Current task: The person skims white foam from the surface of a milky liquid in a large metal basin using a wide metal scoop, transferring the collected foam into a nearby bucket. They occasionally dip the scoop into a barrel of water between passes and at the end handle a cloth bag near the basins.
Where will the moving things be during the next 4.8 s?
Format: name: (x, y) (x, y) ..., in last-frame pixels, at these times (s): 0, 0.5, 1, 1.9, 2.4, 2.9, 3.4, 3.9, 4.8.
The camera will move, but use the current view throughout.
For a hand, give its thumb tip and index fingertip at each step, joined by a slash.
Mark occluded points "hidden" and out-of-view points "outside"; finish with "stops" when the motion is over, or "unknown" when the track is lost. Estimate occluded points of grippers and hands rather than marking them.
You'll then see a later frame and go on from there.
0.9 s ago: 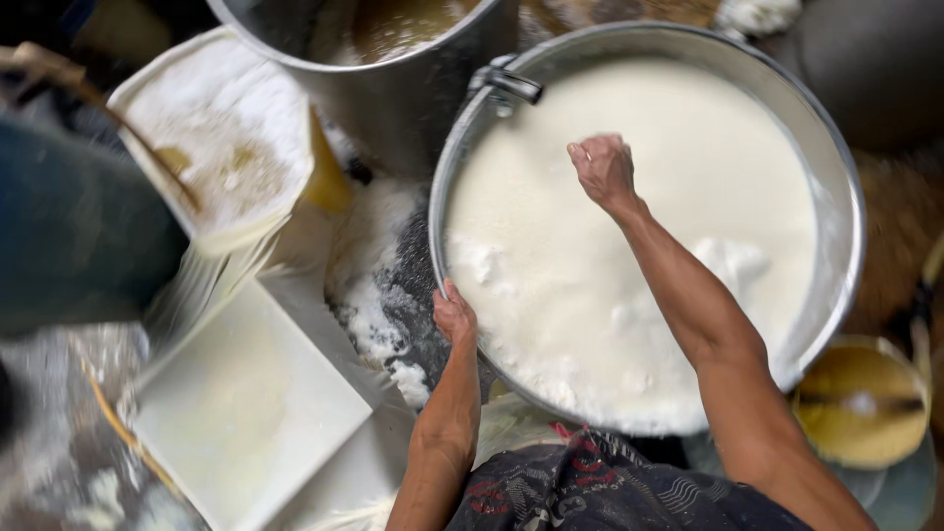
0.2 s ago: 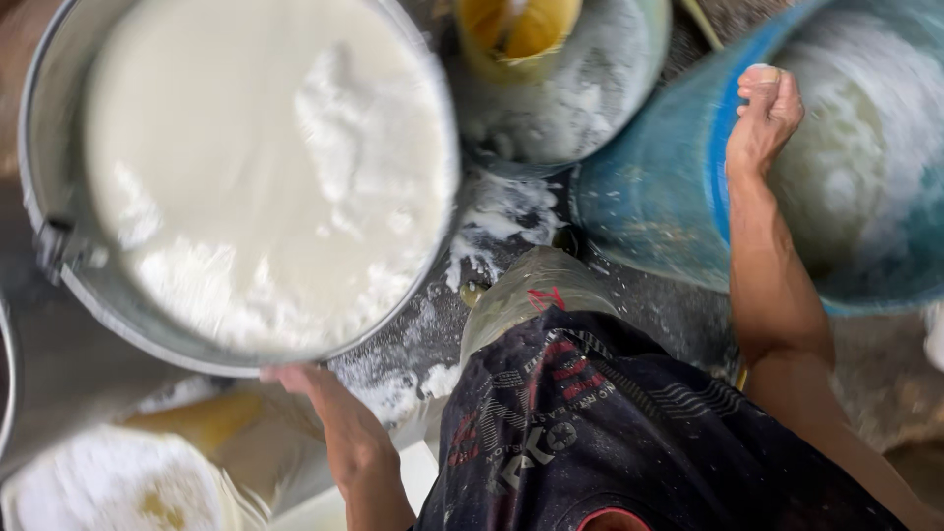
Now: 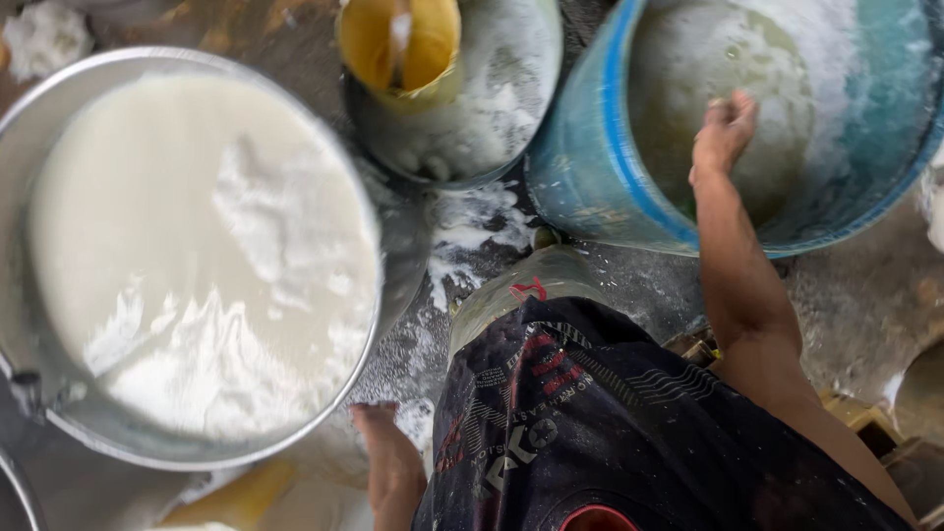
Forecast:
yellow plastic scoop bucket with wooden handle: (400, 44) (400, 44) (400, 44) (400, 44) (400, 44) (418, 49) (471, 43) (490, 71) (445, 133)
left hand: (349, 392)/(357, 391) (488, 153)/(491, 144) (631, 69)/(631, 85) (357, 144)/(307, 128) (351, 144)/(315, 143) (353, 162)/(320, 159) (362, 169)/(330, 166) (364, 180)/(331, 173) (362, 166)/(324, 167)
right hand: (716, 98)/(732, 87) (728, 157)/(717, 165) (642, 115)/(633, 121) (527, 141)/(523, 131) (435, 66)/(425, 44) (416, 32)/(410, 31) (496, 52)/(485, 37) (454, 108)/(464, 105) (444, 158)/(451, 144)

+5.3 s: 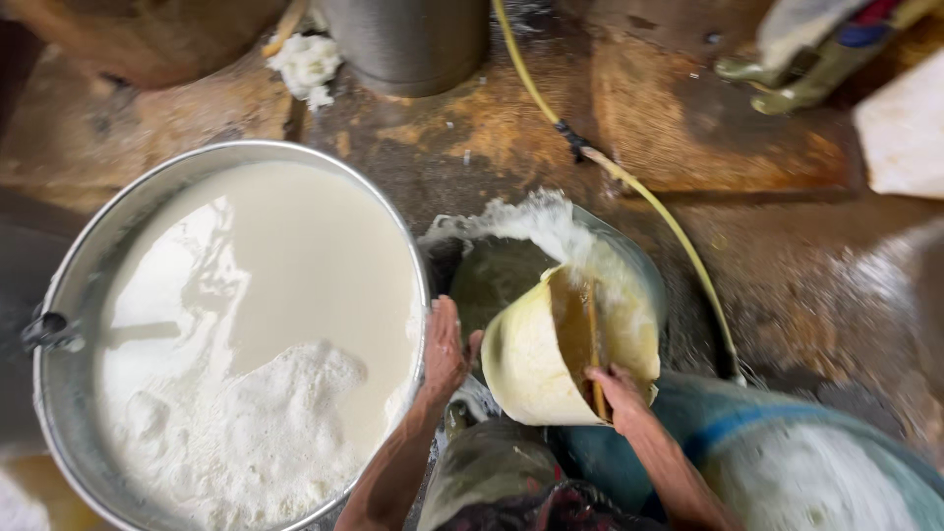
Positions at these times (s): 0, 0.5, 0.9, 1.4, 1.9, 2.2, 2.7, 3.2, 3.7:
yellow plastic scoop bucket with wooden handle: (569, 347) (810, 474) (907, 497) (618, 318) (607, 336) (568, 359) (537, 344) (552, 339) (706, 426)
left hand: (479, 332)/(448, 301) (749, 461)/(751, 364) outside (433, 348)/(397, 330) (435, 383)/(410, 356) (442, 389)/(417, 361) (447, 367)/(420, 343) (458, 334)/(429, 308) (652, 425)/(659, 366)
right hand: (591, 369)/(592, 365) outside/(808, 524) outside (623, 348)/(633, 341) (554, 332)/(558, 331) (524, 348)/(527, 345) (512, 359)/(520, 352) (566, 371)/(571, 371) (758, 526)/(738, 494)

